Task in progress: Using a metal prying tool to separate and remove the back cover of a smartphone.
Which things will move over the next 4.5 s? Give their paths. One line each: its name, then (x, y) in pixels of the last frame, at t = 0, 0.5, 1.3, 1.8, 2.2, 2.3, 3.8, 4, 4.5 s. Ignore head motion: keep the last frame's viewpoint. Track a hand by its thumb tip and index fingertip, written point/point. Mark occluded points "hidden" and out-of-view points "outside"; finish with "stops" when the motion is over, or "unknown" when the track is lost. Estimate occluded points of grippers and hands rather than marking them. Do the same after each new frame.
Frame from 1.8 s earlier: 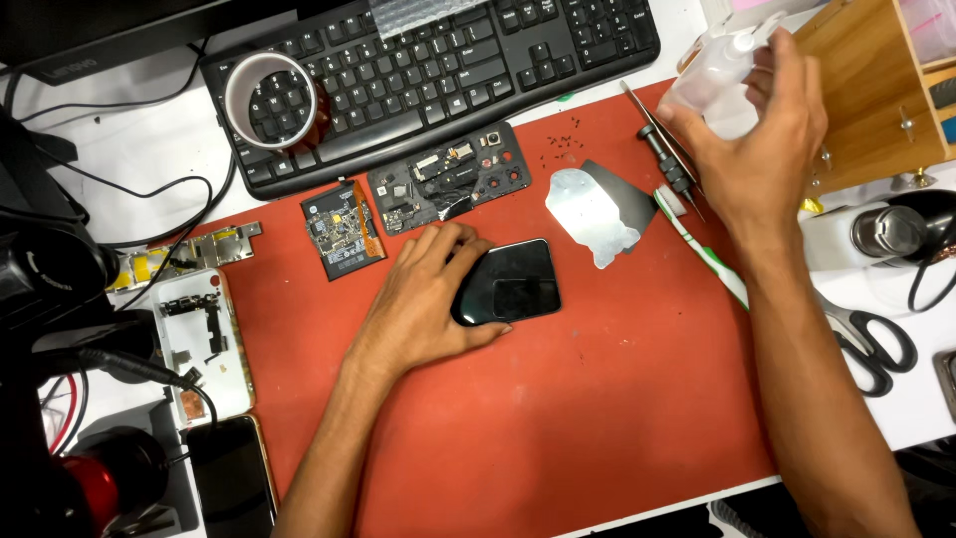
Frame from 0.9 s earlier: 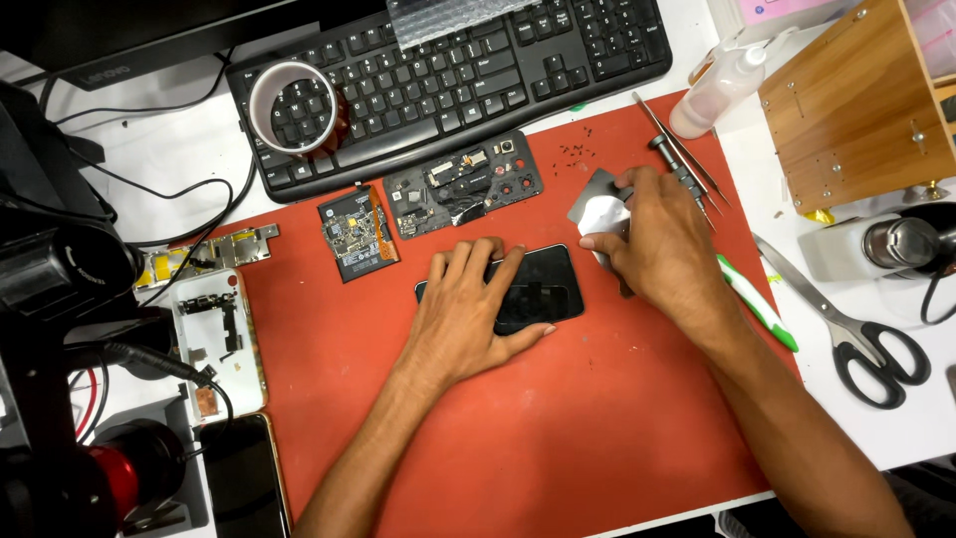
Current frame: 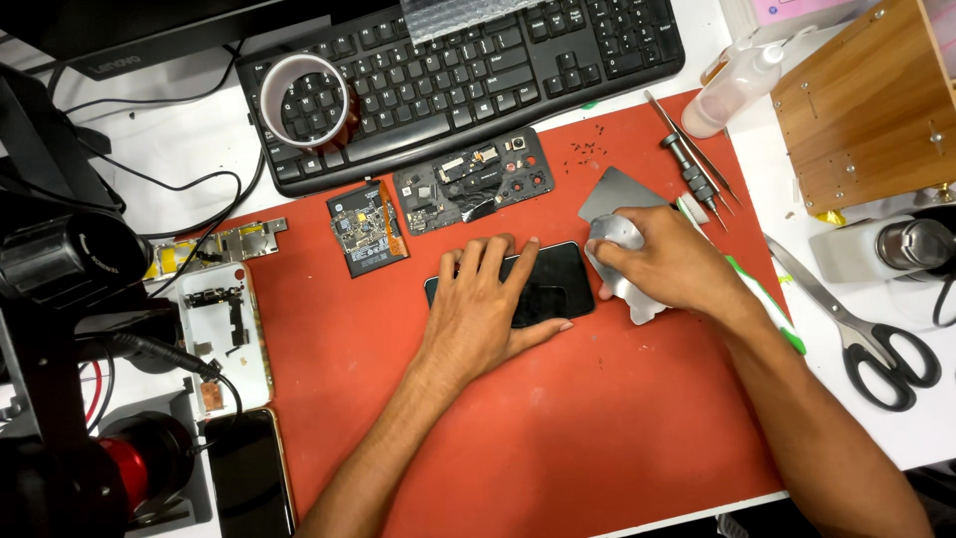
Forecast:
thin shiny metal prying card: (624, 266) (618, 267) (605, 279) (603, 276) (601, 276) (603, 274) (602, 266) (600, 269) (601, 283)
right hand: (598, 251)/(606, 268) (587, 250)/(604, 267) (580, 269)/(602, 282) (587, 258)/(605, 280) (586, 258)/(604, 279) (586, 259)/(602, 281) (579, 255)/(591, 260) (579, 261)/(592, 270) (590, 277)/(612, 291)

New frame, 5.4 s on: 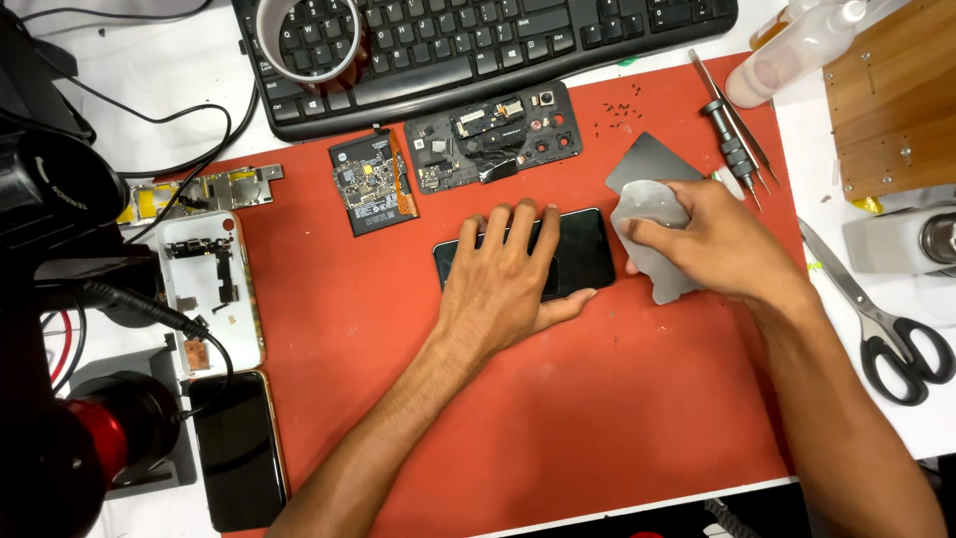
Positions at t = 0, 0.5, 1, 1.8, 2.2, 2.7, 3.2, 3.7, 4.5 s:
thin shiny metal prying card: (657, 239) (641, 220) (637, 219) (618, 226) (632, 262) (644, 192) (630, 183) (650, 194) (635, 217)
right hand: (635, 228)/(628, 241) (600, 217)/(622, 237) (601, 216)/(625, 229) (606, 227)/(621, 229) (623, 265)/(640, 281) (624, 194)/(634, 204) (602, 199)/(606, 172) (608, 191)/(624, 166) (599, 212)/(624, 227)

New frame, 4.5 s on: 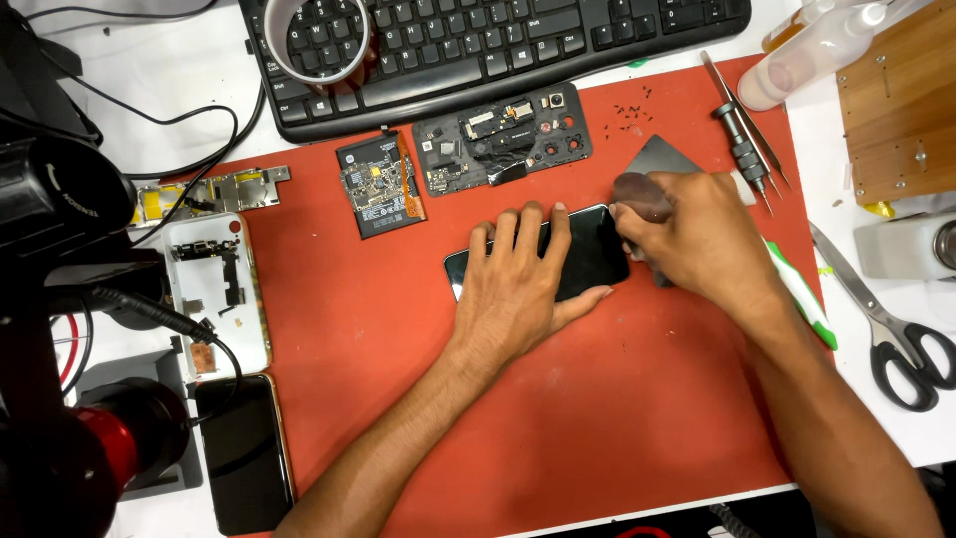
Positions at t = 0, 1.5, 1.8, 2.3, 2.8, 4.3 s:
thin shiny metal prying card: (645, 221) (647, 261) (642, 254) (651, 229) (646, 226) (696, 257)
right hand: (608, 216)/(634, 231) (631, 258)/(665, 277) (627, 246)/(658, 267) (626, 206)/(626, 231) (619, 207)/(618, 219) (672, 239)/(673, 256)

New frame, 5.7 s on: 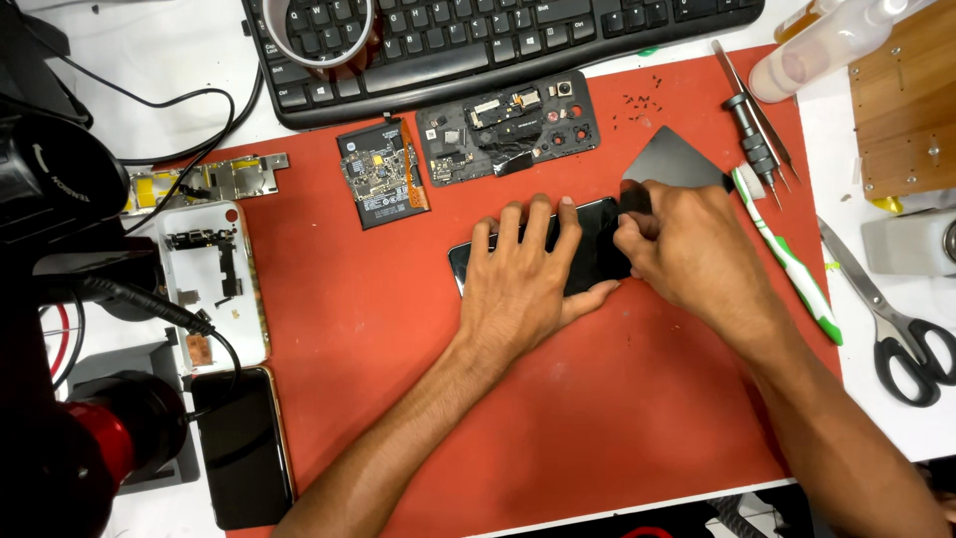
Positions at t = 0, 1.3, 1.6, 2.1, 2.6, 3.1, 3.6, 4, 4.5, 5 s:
thin shiny metal prying card: (641, 223) (652, 261) (641, 236) (682, 249) (670, 227) (671, 228) (692, 213) (695, 201) (655, 220) (650, 217)
right hand: (629, 220)/(628, 223) (633, 253)/(658, 290) (625, 228)/(649, 256) (650, 235)/(659, 264) (621, 230)/(641, 241) (632, 241)/(660, 240) (646, 217)/(668, 212) (655, 190)/(678, 188) (626, 202)/(630, 222) (627, 204)/(634, 226)

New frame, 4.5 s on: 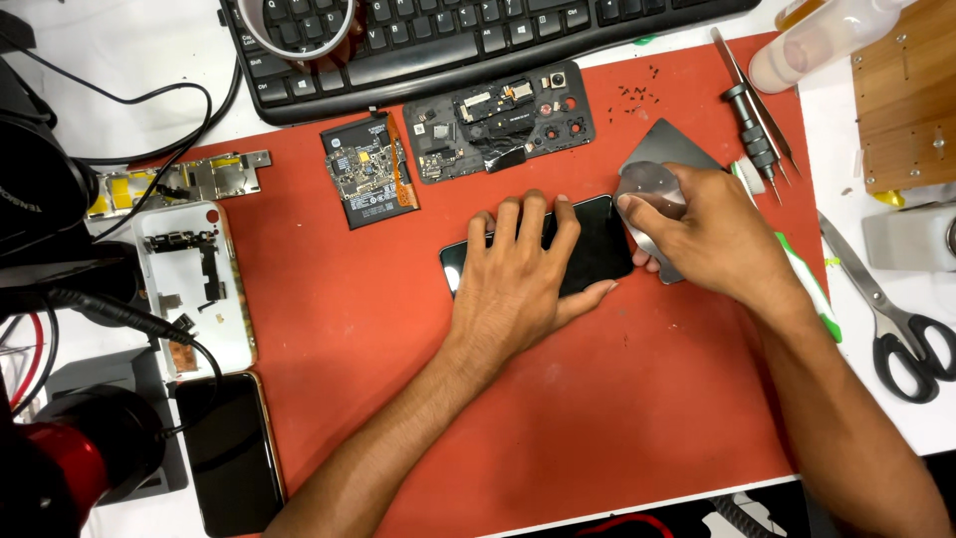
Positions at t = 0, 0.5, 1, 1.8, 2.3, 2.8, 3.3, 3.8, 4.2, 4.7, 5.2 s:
thin shiny metal prying card: (654, 217) (649, 213) (639, 215) (657, 265) (684, 248) (653, 216) (651, 214) (638, 228) (653, 265) (681, 238) (653, 186)
right hand: (623, 198)/(628, 219) (625, 200)/(632, 222) (625, 215)/(624, 203) (641, 266)/(676, 298) (662, 238)/(688, 274) (625, 195)/(630, 226) (630, 202)/(630, 230) (630, 227)/(665, 250) (640, 266)/(679, 297) (659, 237)/(673, 242) (617, 194)/(638, 181)

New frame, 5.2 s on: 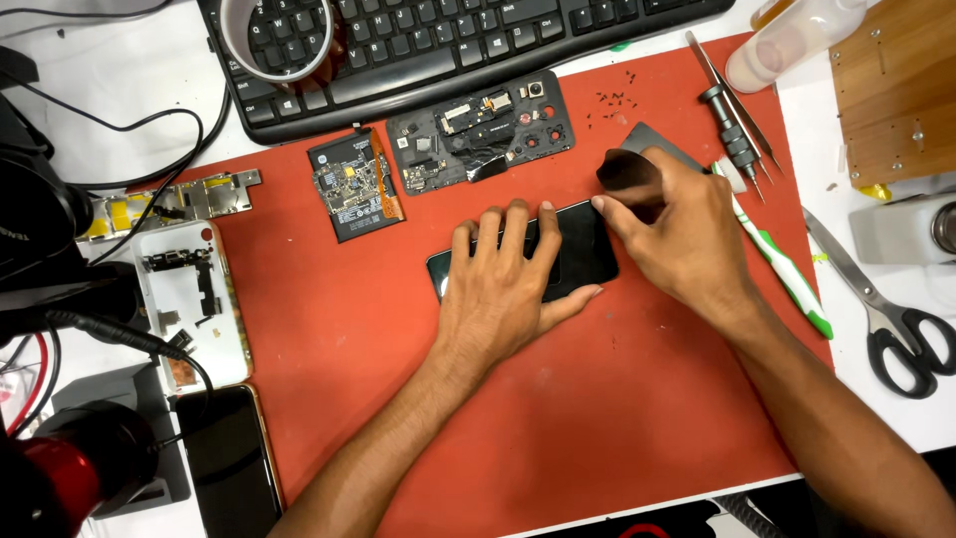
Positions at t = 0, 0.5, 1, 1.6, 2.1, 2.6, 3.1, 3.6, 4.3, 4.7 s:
thin shiny metal prying card: (632, 190) (645, 217) (633, 220) (619, 220) (620, 230) (636, 269) (680, 271) (658, 235) (643, 212) (679, 185)
right hand: (597, 199)/(617, 185) (613, 197)/(618, 213) (606, 203)/(612, 228) (606, 220)/(634, 229) (610, 231)/(644, 251) (623, 277)/(655, 299) (652, 272)/(666, 308) (612, 256)/(628, 241) (598, 207)/(632, 255) (631, 172)/(633, 197)

